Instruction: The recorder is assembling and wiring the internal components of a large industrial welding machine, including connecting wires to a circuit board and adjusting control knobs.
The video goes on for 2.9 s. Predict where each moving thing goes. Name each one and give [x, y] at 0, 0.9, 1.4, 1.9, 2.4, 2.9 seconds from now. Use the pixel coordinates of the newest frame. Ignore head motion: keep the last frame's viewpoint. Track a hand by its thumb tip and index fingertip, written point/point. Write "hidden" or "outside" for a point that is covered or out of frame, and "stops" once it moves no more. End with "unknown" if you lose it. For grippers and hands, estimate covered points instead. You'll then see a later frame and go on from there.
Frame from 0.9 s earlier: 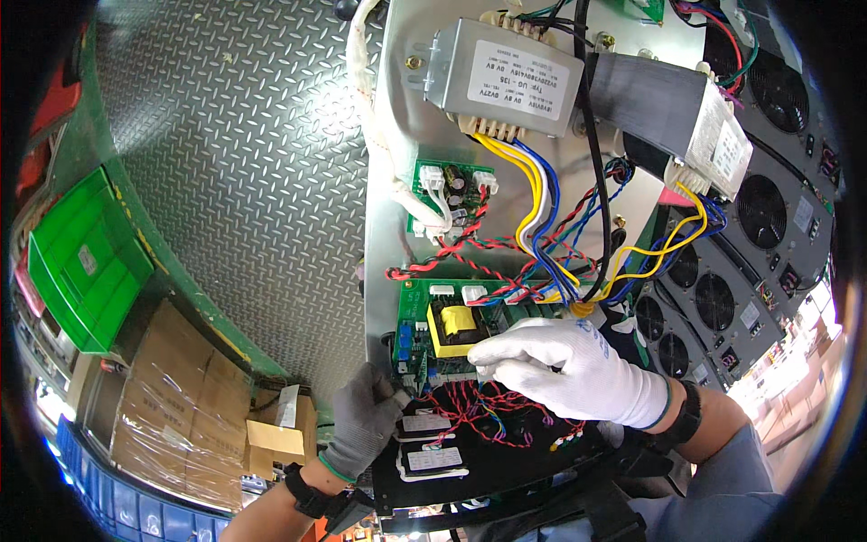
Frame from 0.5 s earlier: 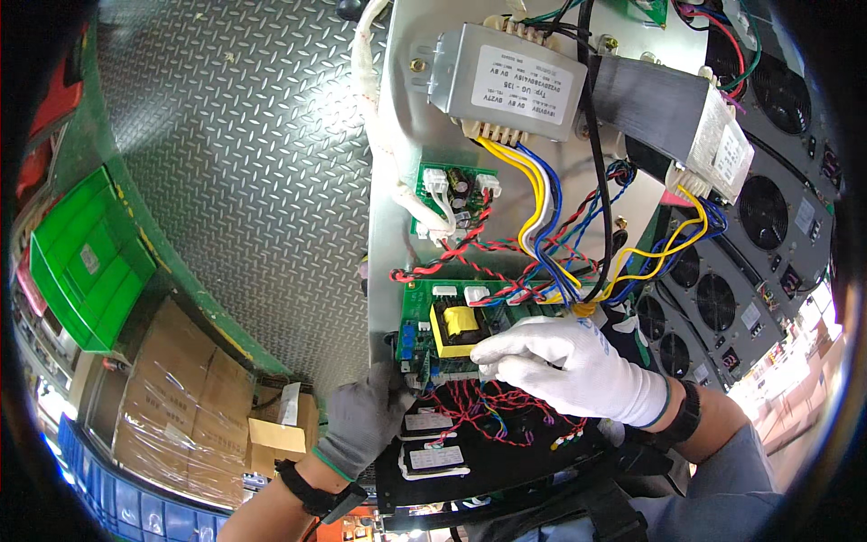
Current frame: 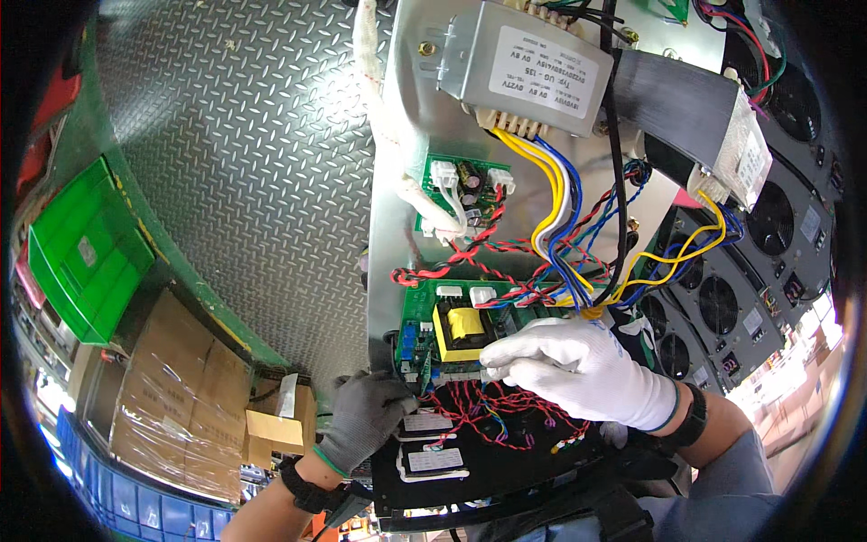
left hand: [414, 406]/[407, 396] [416, 400]/[406, 392] [415, 407]/[409, 394] [416, 403]/[408, 399] [414, 397]/[404, 401] [410, 389]/[396, 390]

